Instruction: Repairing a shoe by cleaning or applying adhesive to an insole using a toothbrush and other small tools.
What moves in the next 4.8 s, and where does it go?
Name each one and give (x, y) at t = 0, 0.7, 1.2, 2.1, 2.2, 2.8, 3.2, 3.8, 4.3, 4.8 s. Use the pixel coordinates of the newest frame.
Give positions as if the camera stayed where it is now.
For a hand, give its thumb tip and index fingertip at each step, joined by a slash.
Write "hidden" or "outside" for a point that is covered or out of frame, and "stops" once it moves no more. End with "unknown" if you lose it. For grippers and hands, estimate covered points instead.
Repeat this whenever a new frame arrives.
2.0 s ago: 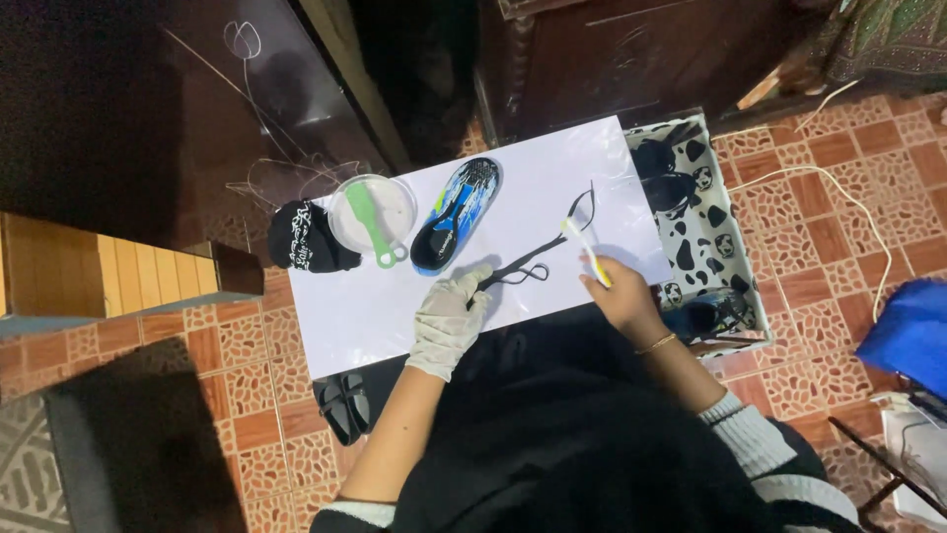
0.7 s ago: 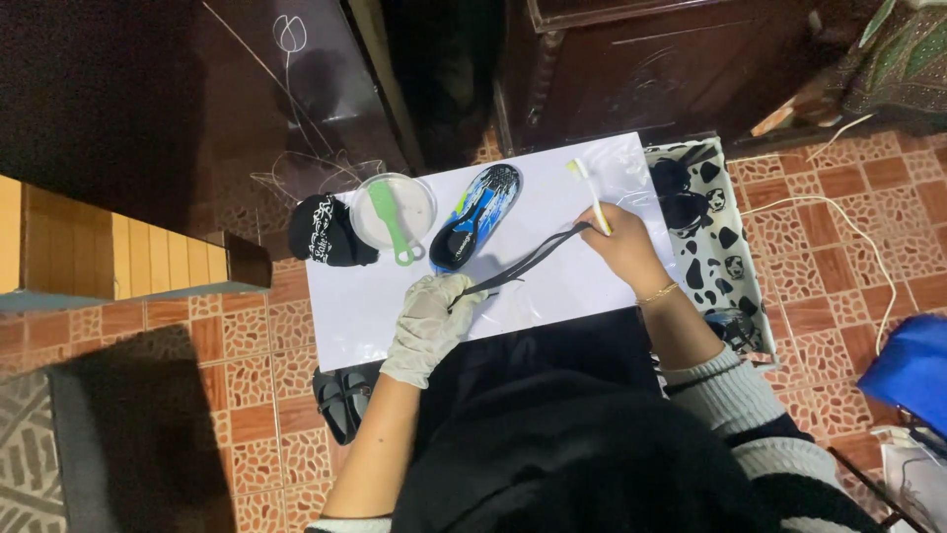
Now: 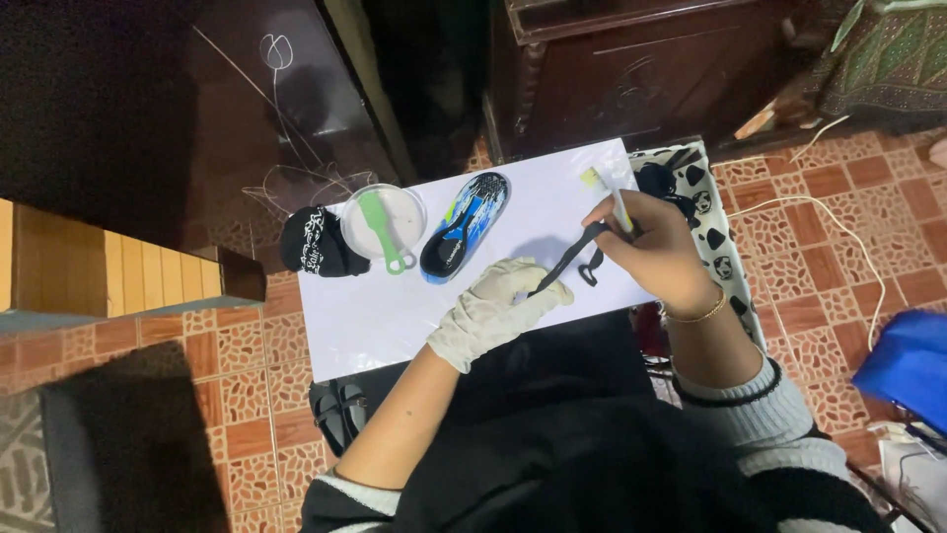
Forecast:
yellow and white toothbrush: (616, 200) (615, 203) (587, 223) (658, 200) (662, 201) (562, 280) (558, 276) (519, 297) (533, 233) (427, 227)
black shoelace: (567, 259) (557, 236) (555, 234) (577, 208) (585, 200) (526, 260) (529, 258) (530, 259) (523, 269) (513, 284)
left hand: (566, 301)/(563, 297) (553, 252)/(542, 246) (564, 247)/(556, 244) (592, 186)/(591, 181) (599, 176)/(597, 171) (474, 312)/(464, 294) (494, 316)/(494, 281) (488, 305)/(485, 309) (483, 311)/(486, 313) (486, 316)/(485, 315)
right hand: (599, 235)/(589, 223) (598, 239)/(594, 230) (573, 252)/(580, 255) (628, 236)/(618, 211) (634, 236)/(624, 211) (568, 306)/(563, 277) (571, 302)/(561, 274) (549, 321)/(527, 294) (545, 261)/(535, 233) (454, 223)/(438, 223)

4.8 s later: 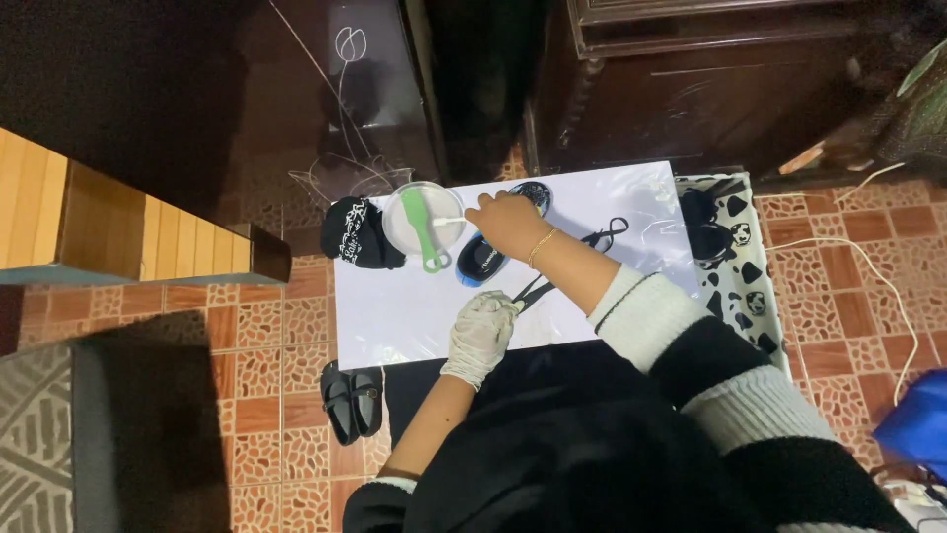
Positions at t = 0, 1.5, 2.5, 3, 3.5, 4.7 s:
yellow and white toothbrush: (463, 219) (578, 296) (601, 266) (620, 248) (620, 237) (656, 235)
black shoelace: (545, 286) (566, 264) (564, 269) (569, 268) stops
right hand: (491, 218)/(474, 216) (595, 318)/(576, 293) (612, 285)/(597, 259) (627, 266)/(617, 244) (628, 255)/(615, 231) (658, 252)/(650, 225)

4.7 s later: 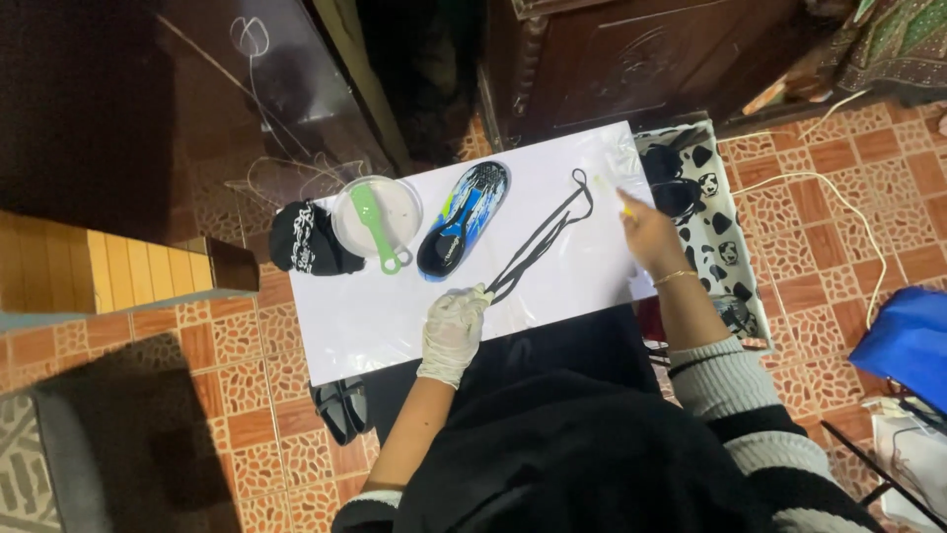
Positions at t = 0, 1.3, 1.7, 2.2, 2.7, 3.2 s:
yellow and white toothbrush: (621, 200) (562, 240) (556, 246) (542, 261) (563, 234) (571, 225)
black shoelace: (539, 244) (524, 254) stops
left hand: (480, 300)/(491, 302) (520, 281)/(520, 265) (516, 283)/(524, 269) stops
right hand: (624, 218)/(614, 191) (573, 258)/(560, 235) (573, 262)/(558, 240) (558, 274)/(541, 252) (576, 249)/(562, 226) (585, 244)/(570, 217)

